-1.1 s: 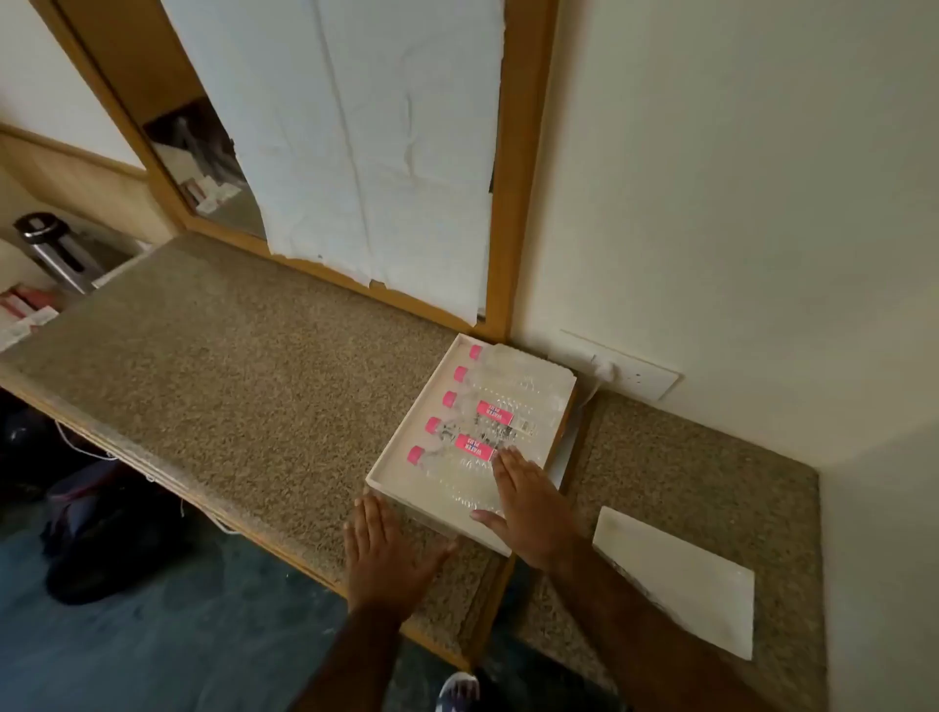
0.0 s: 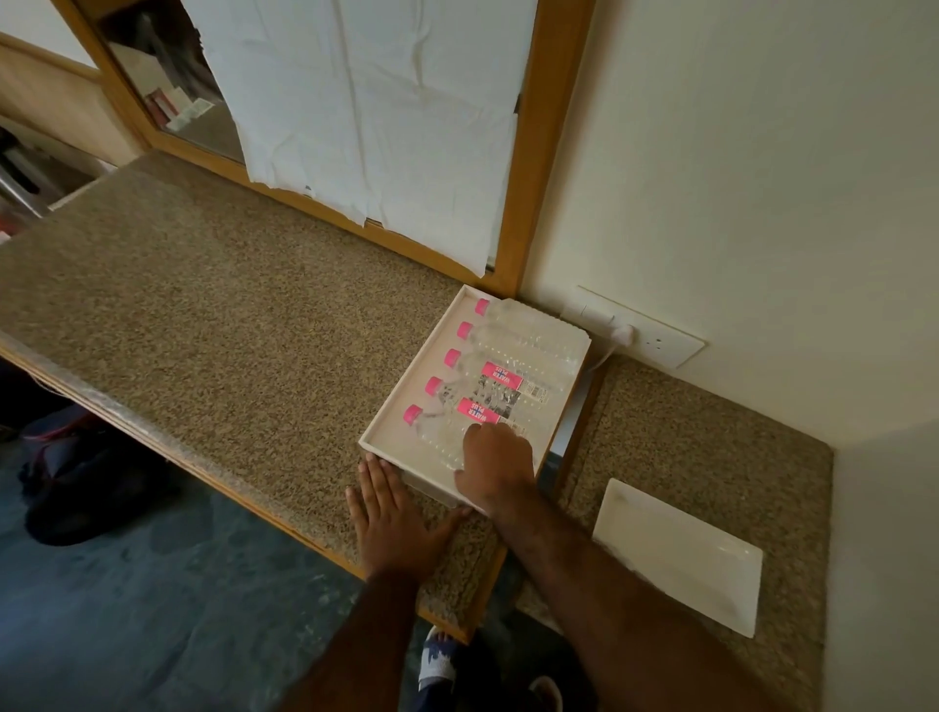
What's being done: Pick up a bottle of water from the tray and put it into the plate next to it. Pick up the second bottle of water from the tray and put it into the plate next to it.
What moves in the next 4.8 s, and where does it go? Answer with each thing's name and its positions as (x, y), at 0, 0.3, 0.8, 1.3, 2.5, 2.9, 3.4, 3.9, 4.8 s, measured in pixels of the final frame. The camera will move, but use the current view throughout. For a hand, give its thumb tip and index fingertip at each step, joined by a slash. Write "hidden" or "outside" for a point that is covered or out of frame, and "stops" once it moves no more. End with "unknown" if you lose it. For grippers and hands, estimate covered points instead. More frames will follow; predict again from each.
clear water bottle with pink cap: (459, 440) (460, 442) (580, 409) (751, 494) (754, 565) (752, 565) (771, 570) stops
left hand: (464, 504)/(381, 463) (452, 506)/(366, 458) (552, 513)/(475, 415) (660, 629)/(597, 495) (647, 617)/(573, 509) (647, 619)/(575, 509) (679, 595)/(607, 476) (603, 461)/(519, 360) (448, 504)/(355, 449)
right hand: (458, 467)/(476, 439) (460, 465)/(481, 433) (567, 443)/(590, 401) (729, 527)/(755, 480) (738, 595)/(761, 548) (738, 599)/(759, 551) (896, 512)/(878, 457) (702, 375)/(743, 309) (482, 442)/(495, 395)

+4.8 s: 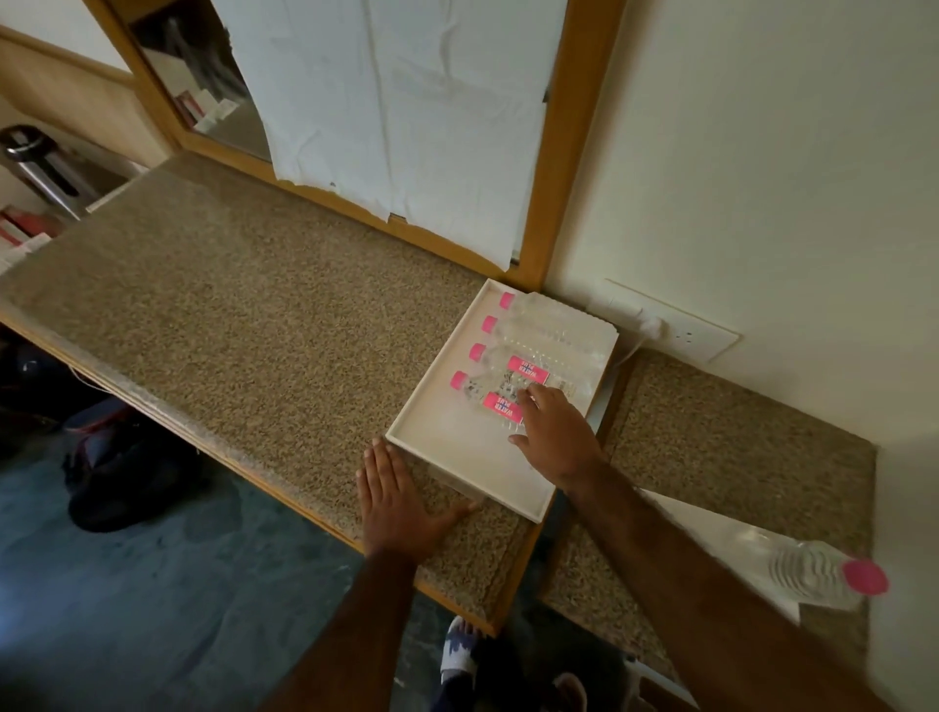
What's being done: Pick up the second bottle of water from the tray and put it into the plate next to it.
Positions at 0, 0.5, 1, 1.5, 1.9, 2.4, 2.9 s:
clear water bottle with pink cap and pink label: (503, 405) (496, 408) (512, 386) (662, 413) (733, 479) (712, 523) (708, 527)
left hand: (475, 498)/(383, 442) (478, 500)/(387, 444) (481, 499)/(381, 437) (623, 545)/(561, 414) (679, 634)/(629, 488) (659, 646)/(615, 519) (661, 647)/(615, 521)
right hand: (508, 436)/(521, 389) (503, 423)/(518, 399) (499, 411)/(532, 375) (642, 443)/(675, 404) (716, 509)/(758, 469) (695, 548)/(729, 511) (691, 549)/(728, 515)

